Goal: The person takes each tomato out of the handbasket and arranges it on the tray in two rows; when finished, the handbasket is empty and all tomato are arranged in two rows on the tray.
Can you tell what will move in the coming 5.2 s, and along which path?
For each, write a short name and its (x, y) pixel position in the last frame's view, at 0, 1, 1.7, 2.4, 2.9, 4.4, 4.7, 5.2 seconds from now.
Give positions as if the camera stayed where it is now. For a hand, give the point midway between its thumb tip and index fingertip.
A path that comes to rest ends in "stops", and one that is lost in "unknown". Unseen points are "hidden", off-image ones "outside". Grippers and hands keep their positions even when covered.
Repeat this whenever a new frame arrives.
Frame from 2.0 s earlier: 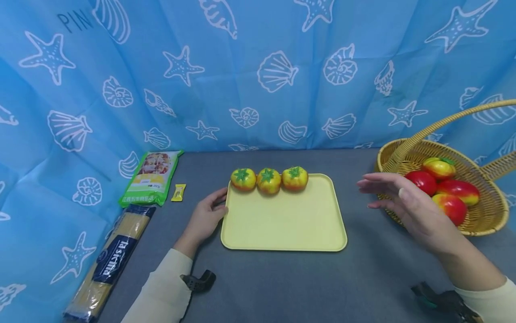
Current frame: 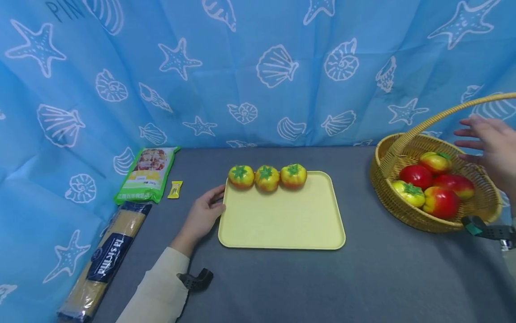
yellow-red tomato: (435, 162) hidden (425, 161) (425, 165) (435, 158) (437, 187) (416, 200) (371, 207)

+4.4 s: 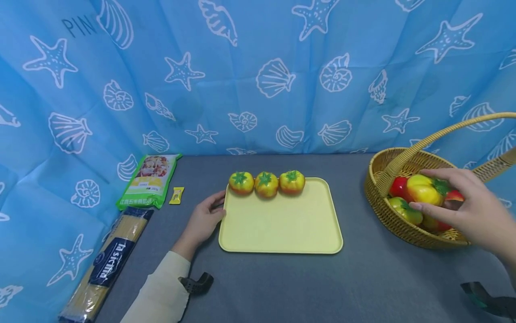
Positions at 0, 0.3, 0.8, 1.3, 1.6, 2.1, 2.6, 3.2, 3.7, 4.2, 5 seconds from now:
yellow-red tomato: (426, 191) (406, 203) (365, 211) (335, 202) (328, 194) (321, 187) (319, 185) stops
right hand: (422, 189) (401, 204) (361, 211) (332, 202) (326, 194) (320, 186) (317, 184) (317, 182) (325, 177) (353, 183) (437, 181)

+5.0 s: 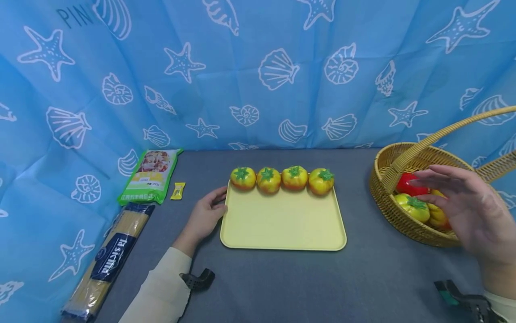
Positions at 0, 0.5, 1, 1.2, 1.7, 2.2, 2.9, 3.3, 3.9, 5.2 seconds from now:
yellow-red tomato: (412, 208) (412, 208) (412, 208) (412, 208) (412, 208) (412, 208) (414, 208) (415, 206) (426, 199) (421, 202)
yellow-red tomato: (439, 213) (439, 213) (454, 216) (443, 221) stops
right hand: (448, 179) (455, 177) (463, 180) (450, 186) (427, 201) (419, 208) (417, 210) (417, 207) (429, 200) (427, 202)

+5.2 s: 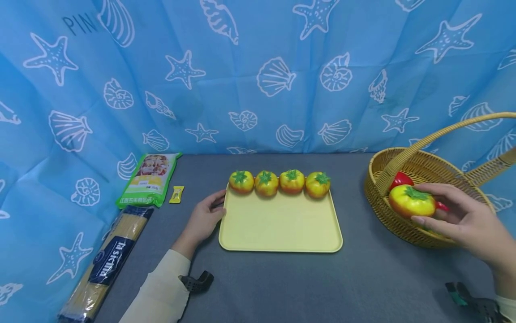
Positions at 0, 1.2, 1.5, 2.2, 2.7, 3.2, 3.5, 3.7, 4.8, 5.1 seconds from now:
yellow-red tomato: (412, 202) (334, 212) (315, 213) (279, 213) (258, 205) (244, 206) (240, 204) stops
right hand: (419, 203) (339, 213) (318, 214) (282, 215) (261, 206) (248, 206) (244, 205) (243, 203) (251, 190) (259, 181)

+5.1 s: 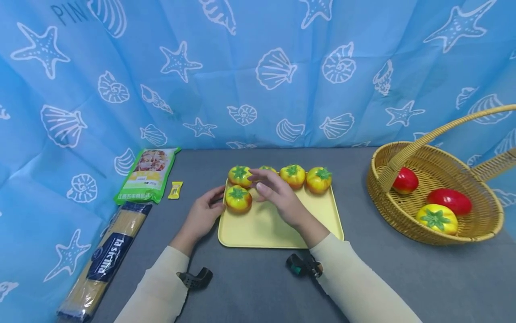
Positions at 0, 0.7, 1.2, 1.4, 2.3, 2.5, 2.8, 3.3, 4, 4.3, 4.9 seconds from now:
right hand: (259, 177) (271, 169) (292, 178) (306, 180) (404, 184) (425, 180) (454, 172) (457, 153) (427, 152) (413, 158) (401, 174)

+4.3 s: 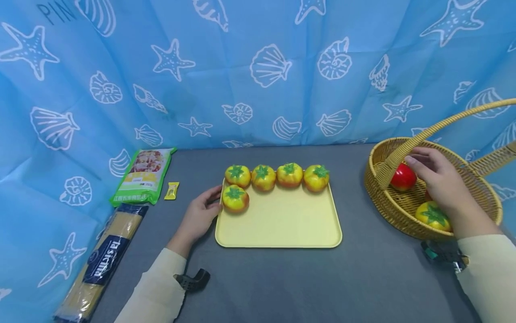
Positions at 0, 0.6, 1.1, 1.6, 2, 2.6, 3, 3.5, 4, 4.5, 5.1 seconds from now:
yellow-red tomato: (403, 177) (404, 174) (408, 171) (420, 158) (441, 154) (456, 176) (413, 192) (345, 201) (310, 207) (290, 204) (268, 202)
right hand: (411, 155) (399, 171) (403, 169) (419, 153) (439, 146) (456, 163) (414, 180) (356, 194) (323, 202) (302, 200) (276, 201)

